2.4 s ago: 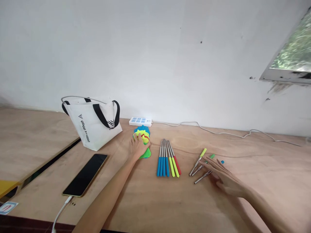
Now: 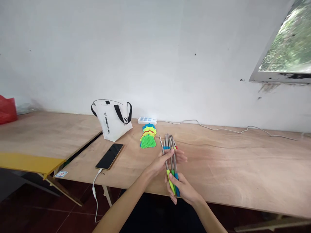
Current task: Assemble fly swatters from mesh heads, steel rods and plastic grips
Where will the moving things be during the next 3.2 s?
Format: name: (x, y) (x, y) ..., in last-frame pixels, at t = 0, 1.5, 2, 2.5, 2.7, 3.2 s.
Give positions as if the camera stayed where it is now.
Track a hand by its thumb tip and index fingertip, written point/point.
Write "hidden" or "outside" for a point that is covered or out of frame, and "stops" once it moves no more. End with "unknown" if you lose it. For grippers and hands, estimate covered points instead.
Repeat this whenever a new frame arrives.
bunch of three steel rods: (170, 155) (160, 149) (148, 142) (150, 144) (145, 143) (140, 145)
yellow, green and blue plastic grips: (173, 182) (166, 174) (164, 165) (159, 174) (157, 196) (189, 151)
left hand: (175, 150)/(181, 153) (160, 134)/(158, 143) (149, 126)/(150, 136) (154, 133)/(157, 143) (141, 123)/(144, 133) (143, 131)/(143, 139)
right hand: (169, 173)/(165, 181) (164, 177)/(160, 183) (165, 163)/(162, 165) (160, 173)/(160, 184) (156, 202)/(158, 210) (188, 151)/(188, 154)

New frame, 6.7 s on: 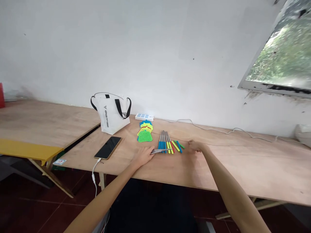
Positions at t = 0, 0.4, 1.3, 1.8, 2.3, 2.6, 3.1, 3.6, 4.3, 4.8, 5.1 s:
bunch of three steel rods: (158, 151) (157, 152) (158, 151) (159, 147) (157, 136) (155, 137) (156, 135) (153, 135) (159, 134) stops
left hand: (154, 154)/(154, 153) (154, 154)/(154, 153) (154, 154)/(154, 153) (155, 151)/(154, 152) (158, 143)/(158, 135) (158, 144)/(159, 132) (163, 147)/(164, 141) (162, 150)/(162, 142) (164, 145)/(162, 143) (166, 143)/(164, 141) (166, 143)/(165, 141)
right hand: (186, 148)/(187, 147) (187, 149)/(190, 147) (187, 147)/(190, 146) (187, 147)/(191, 147) (187, 146)/(189, 145) (186, 146)/(189, 144) (183, 143)/(186, 141) (189, 146)/(186, 145) (178, 148)/(174, 142) (179, 146)/(177, 144) (171, 147)/(171, 144)

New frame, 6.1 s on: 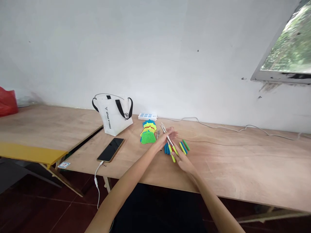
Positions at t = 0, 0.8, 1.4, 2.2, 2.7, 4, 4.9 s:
bunch of three steel rods: (166, 135) (177, 143) (154, 131) (177, 142) (177, 147) (177, 143) (177, 143)
yellow and red plastic grips: (173, 152) (174, 166) (160, 216) (190, 143) (192, 144) (192, 147) (192, 147)
bunch of blue plastic grips: (167, 150) (167, 150) (167, 150) (167, 150) (167, 150) (166, 150) (173, 155)
left hand: (174, 129)/(176, 131) (182, 140)/(184, 146) (153, 115)/(153, 125) (181, 135)/(179, 130) (174, 134)/(173, 130) (175, 141)/(172, 135) (176, 144)/(179, 145)
right hand: (172, 151)/(171, 140) (171, 162)/(169, 164) (160, 195)/(153, 204) (188, 142)/(190, 139) (188, 142)/(188, 140) (179, 151)/(176, 147) (165, 158)/(164, 149)

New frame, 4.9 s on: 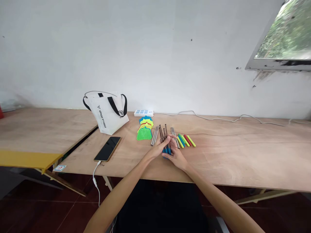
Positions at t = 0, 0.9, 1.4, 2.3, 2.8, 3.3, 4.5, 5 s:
bunch of four steel rods: (163, 135) (166, 142) (176, 144) (162, 137) (167, 136) (168, 135) (164, 134) (164, 134)
bunch of blue plastic grips: (167, 150) (171, 170) (178, 173) (201, 137) (199, 137) (196, 138) (192, 136) (199, 139)
left hand: (173, 138)/(176, 139) (174, 133)/(172, 142) (185, 138)/(180, 146) (168, 126)/(167, 130) (169, 131)/(168, 129) (165, 129)/(167, 126) (182, 145)/(179, 138) (183, 146)/(179, 138)
right hand: (163, 153)/(162, 144) (169, 160)/(166, 164) (175, 162)/(171, 168) (197, 132)/(198, 139) (198, 134)/(200, 132) (193, 138)/(190, 134) (192, 138)/(189, 134) (185, 143)/(181, 140)

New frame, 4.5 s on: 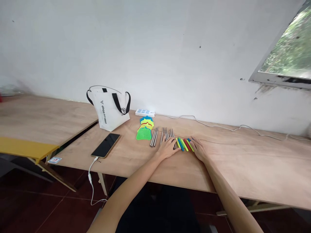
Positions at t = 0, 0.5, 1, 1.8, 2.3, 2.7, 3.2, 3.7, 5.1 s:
bunch of blue plastic grips: (191, 140) (198, 145) (198, 145) (198, 145) (198, 145) (194, 143) stops
left hand: (181, 148)/(178, 141) (181, 150)/(178, 141) (177, 147)/(177, 145) (176, 146)/(178, 146) (171, 144)/(175, 145) (176, 145)/(175, 145) (190, 154)/(191, 149) (193, 156)/(192, 150) (182, 150)/(182, 146)
right hand: (191, 142)/(188, 138) (183, 147)/(180, 144) (180, 149)/(179, 147) (181, 147)/(178, 144) (178, 149)/(174, 148) (191, 142)/(189, 141) (196, 145)/(195, 144) (195, 146)/(193, 145) (186, 150)/(182, 148)

